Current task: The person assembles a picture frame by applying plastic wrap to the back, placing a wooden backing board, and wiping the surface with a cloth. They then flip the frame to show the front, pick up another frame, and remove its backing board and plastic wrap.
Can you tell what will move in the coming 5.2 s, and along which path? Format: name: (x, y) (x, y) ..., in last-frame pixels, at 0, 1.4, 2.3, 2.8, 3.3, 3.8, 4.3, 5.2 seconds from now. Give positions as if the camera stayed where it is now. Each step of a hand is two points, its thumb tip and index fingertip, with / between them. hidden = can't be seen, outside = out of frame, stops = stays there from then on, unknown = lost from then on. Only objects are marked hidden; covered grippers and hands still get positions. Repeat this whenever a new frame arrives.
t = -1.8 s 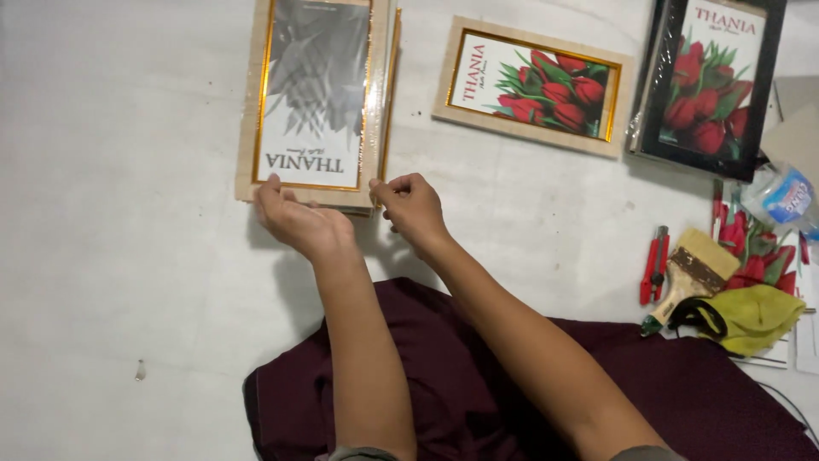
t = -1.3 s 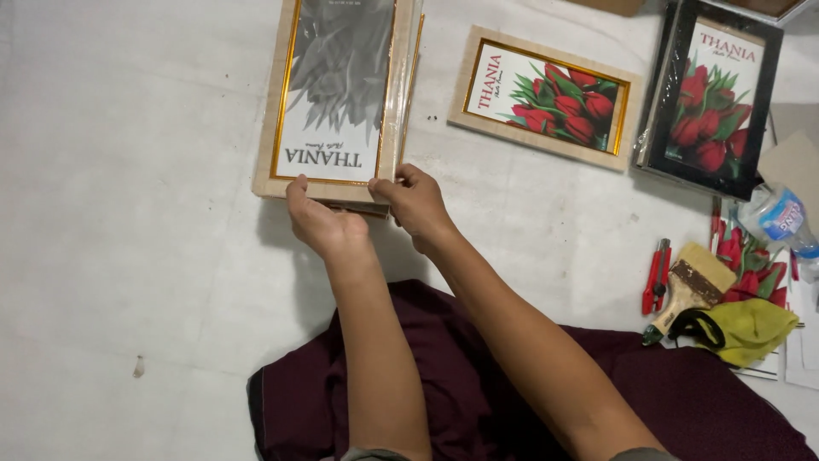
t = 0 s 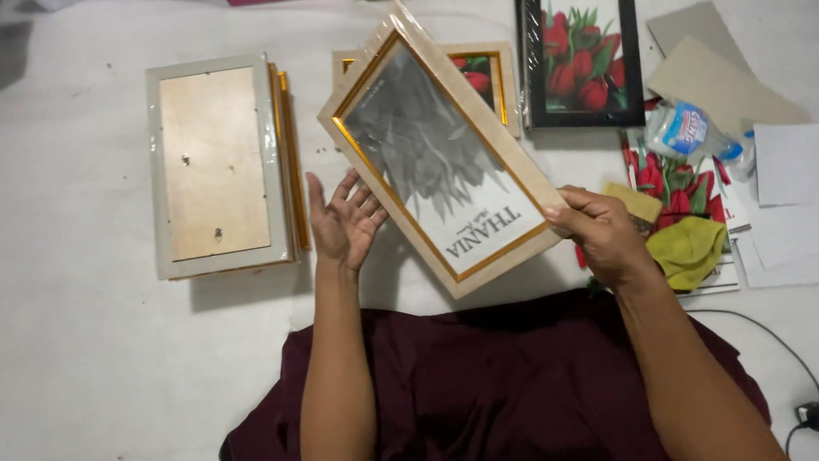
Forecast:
light wooden picture frame with grey tulip print: (439, 160) (449, 199) (470, 210) (461, 213) (463, 217) stops
left hand: (303, 178)/(358, 167) (298, 203)/(318, 183) (393, 212)/(383, 205) (386, 224)/(368, 201) (392, 229)/(367, 201) (392, 231)/(367, 201) (399, 231)/(378, 194) (390, 231)/(371, 205)
right hand: (552, 211)/(541, 198) (587, 214)/(594, 177) (560, 222)/(564, 221) (544, 216)/(540, 212) (537, 217)/(534, 218) (543, 219)/(537, 224) (539, 218)/(541, 222) (542, 217)/(542, 220)

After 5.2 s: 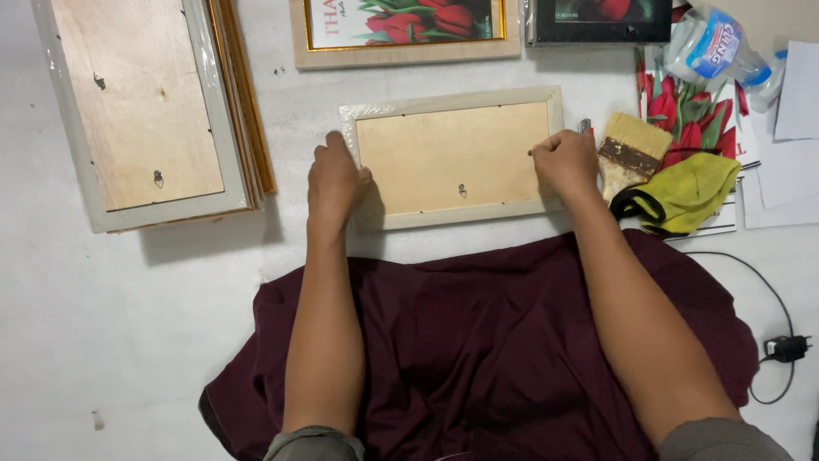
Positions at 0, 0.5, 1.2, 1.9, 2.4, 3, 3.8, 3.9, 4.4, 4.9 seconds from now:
red utility knife: (589, 132) (589, 132) (589, 132) (589, 132) (588, 170) (607, 127) (572, 135) (566, 149) (561, 196) (396, 220)
left hand: (364, 177)/(339, 144) (363, 170)/(345, 161) (374, 183)/(345, 160) (365, 173)/(346, 160) (363, 171)/(340, 158) (374, 170)/(343, 160) stops
right hand: (542, 155)/(541, 158) (537, 156)/(543, 160) (542, 151)/(538, 160) (600, 118)/(598, 110) (593, 169)/(608, 168) (602, 143)/(618, 134) (570, 151)/(561, 127) (568, 167)/(558, 143) (579, 209)/(565, 198) (431, 232)/(407, 217)

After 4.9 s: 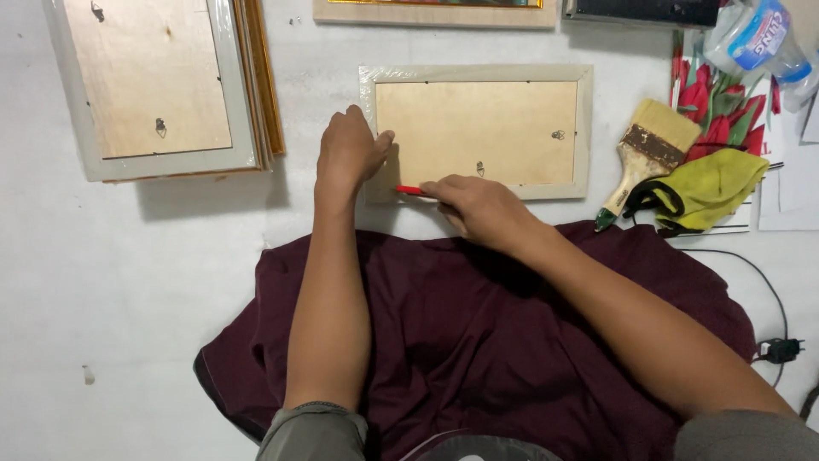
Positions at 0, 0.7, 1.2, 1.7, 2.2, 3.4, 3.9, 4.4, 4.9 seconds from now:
red utility knife: (417, 192) (588, 179) (417, 174) (393, 83) (556, 92) (635, 115) stops
right hand: (445, 208)/(421, 191) (645, 196)/(600, 181) (424, 186)/(420, 169) (406, 84)/(405, 78) (578, 101)/(572, 86) (561, 139)/(560, 137) (576, 133)/(605, 118) (579, 155)/(593, 141) (557, 138)/(565, 148)

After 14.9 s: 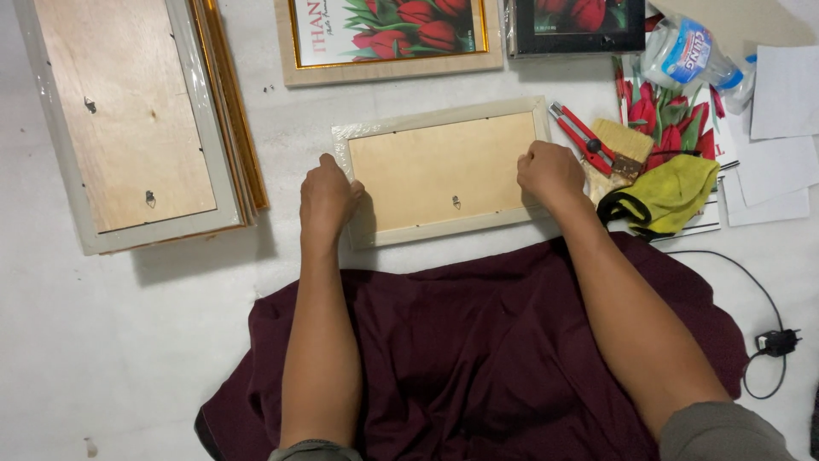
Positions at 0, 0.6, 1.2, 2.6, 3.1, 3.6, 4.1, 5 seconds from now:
light wooden picture frame with grey tulip print: (444, 172) (445, 172) (445, 172) (451, 167) (451, 164) (426, 176) (414, 184) (404, 177)
left hand: (353, 189)/(333, 175) (354, 189)/(334, 175) (354, 189)/(334, 173) (356, 190)/(336, 174) (381, 155)/(340, 130) (515, 178)/(504, 167) (494, 181)/(476, 202) (474, 173)/(462, 192)
right hand: (524, 162)/(531, 166) (528, 168)/(528, 169) (530, 167)/(530, 169) (536, 153)/(537, 159) (549, 131)/(554, 127) (540, 142)/(533, 143) (519, 150)/(514, 154) (510, 201)/(501, 158)

